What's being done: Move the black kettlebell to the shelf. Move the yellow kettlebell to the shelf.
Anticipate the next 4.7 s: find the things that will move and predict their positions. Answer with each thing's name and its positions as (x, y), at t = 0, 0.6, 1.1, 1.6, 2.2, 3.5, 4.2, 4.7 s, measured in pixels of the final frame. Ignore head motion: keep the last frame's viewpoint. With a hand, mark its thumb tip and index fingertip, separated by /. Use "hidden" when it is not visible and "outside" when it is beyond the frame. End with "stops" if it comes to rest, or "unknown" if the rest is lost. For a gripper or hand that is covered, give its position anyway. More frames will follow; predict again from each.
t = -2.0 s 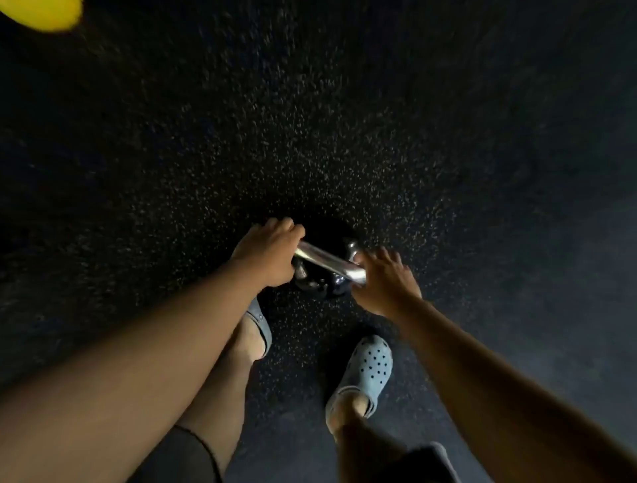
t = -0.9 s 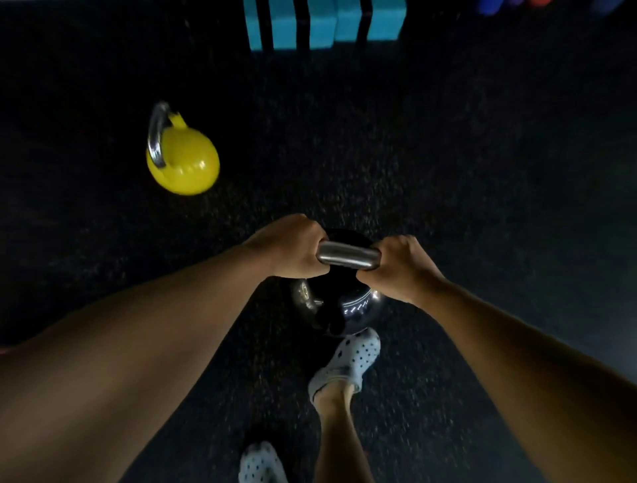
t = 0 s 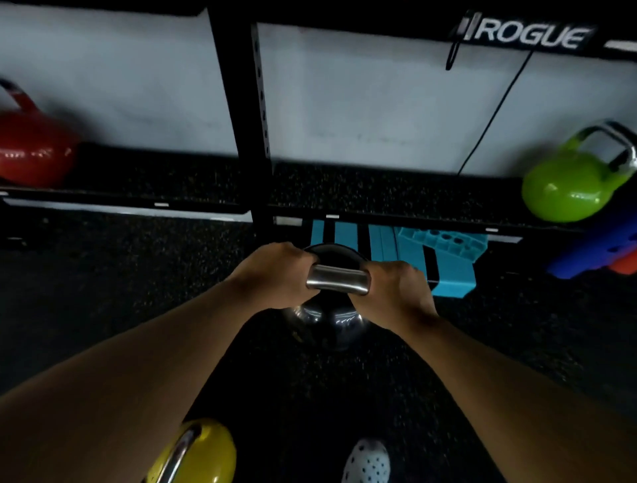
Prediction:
black kettlebell: (330, 301) (342, 175) (334, 164) (335, 167) (332, 162) stops
yellow kettlebell: (194, 456) (194, 456) (194, 456) (194, 456) (194, 456) (191, 465) (141, 350) (127, 207)
left hand: (316, 279)/(310, 277) (333, 143)/(334, 133) (325, 129)/(323, 124) (330, 126)/(327, 111) (218, 251)/(216, 231) outside (89, 334)/(84, 335) (95, 181)/(90, 181)
right hand: (356, 284)/(360, 284) (362, 144)/(361, 137) (354, 126)/(356, 124) (353, 127)/(355, 114) (264, 199)/(251, 186) (187, 452)/(187, 448) (127, 321)/(138, 311) (128, 177)/(137, 176)

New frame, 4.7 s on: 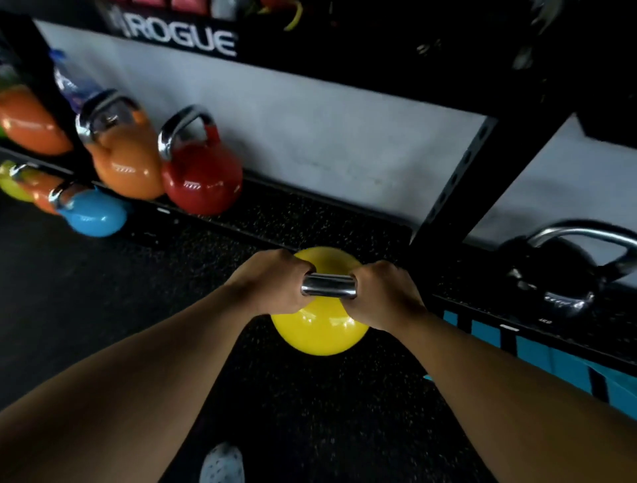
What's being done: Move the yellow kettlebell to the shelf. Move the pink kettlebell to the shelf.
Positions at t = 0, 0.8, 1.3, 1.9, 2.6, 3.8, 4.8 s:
yellow kettlebell: (320, 304) (350, 224) stops
pink kettlebell: outside outside outside outside outside outside (122, 400)
left hand: (312, 285)/(302, 280) (346, 192)/(352, 187) (354, 182)/(360, 175) (302, 192)/(304, 169) outside outside outside
right hand: (349, 289)/(353, 284) (374, 202)/(376, 194) (381, 190)/(386, 182) (325, 167)/(322, 142) outside outside (54, 392)/(54, 392)

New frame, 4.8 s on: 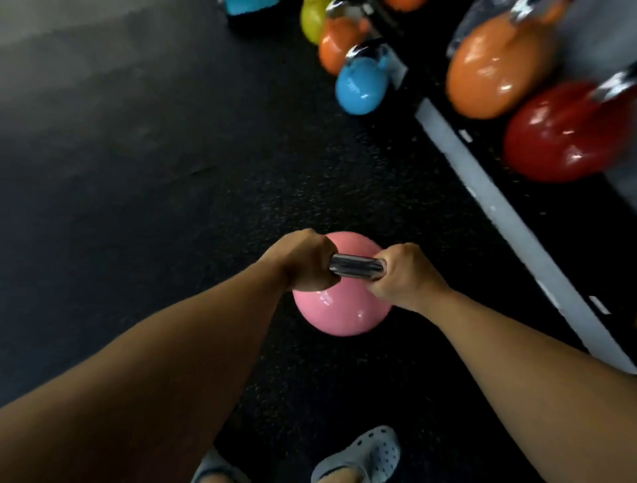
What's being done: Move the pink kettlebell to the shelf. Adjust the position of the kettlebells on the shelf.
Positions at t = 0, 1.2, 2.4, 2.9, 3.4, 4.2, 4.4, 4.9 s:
pink kettlebell: (342, 286) outside (633, 213) (604, 208) stops
left hand: (345, 273)/(340, 270) outside outside outside outside outside outside outside
right hand: (383, 279)/(397, 285) outside outside outside outside outside outside outside

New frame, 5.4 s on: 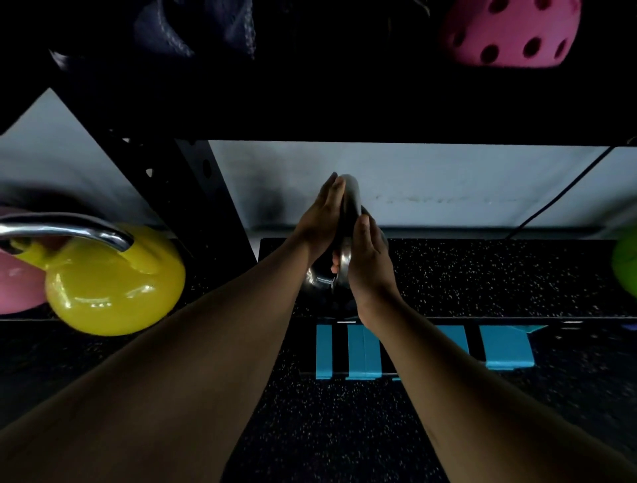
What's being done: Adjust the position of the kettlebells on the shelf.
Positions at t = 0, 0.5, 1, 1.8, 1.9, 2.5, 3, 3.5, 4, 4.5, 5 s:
black kettlebell: (333, 276) (336, 276) (335, 276) (340, 263) stops
left hand: (337, 181)/(335, 172) (337, 181)/(334, 173) (336, 183)/(332, 174) (243, 258)/(257, 236) (197, 270)/(217, 252) outside/(19, 217) (31, 197)/(33, 178) (61, 186)/(73, 169) (61, 178)/(81, 164) (59, 176)/(86, 163) (63, 177)/(91, 167)
right hand: (363, 219)/(346, 218) (368, 217)/(355, 203) (364, 218)/(345, 217) (295, 249)/(304, 231) (254, 261)/(267, 248) (34, 226)/(79, 214) (28, 222)/(70, 240) (61, 213)/(71, 210) (43, 209)/(57, 193) (46, 211)/(64, 194) (39, 212)/(61, 194)

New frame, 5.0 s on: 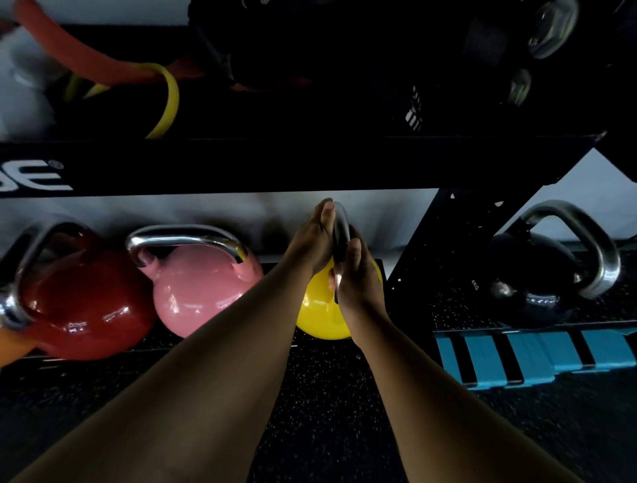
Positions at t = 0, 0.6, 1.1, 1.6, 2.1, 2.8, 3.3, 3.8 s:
pink kettlebell: (204, 286) (204, 286) (218, 289) (227, 297) (219, 293) (218, 296) hidden hidden
left hand: (328, 209)/(327, 199) (260, 231)/(254, 208) (146, 234)/(149, 223) (169, 227)/(172, 222) (171, 210)/(180, 200) (178, 208)/(198, 207) unknown
right hand: (354, 241)/(346, 224) (315, 241)/(322, 216) (178, 238)/(203, 227) (173, 245)/(199, 258) (187, 237)/(182, 227) (180, 241)/(192, 224) unknown

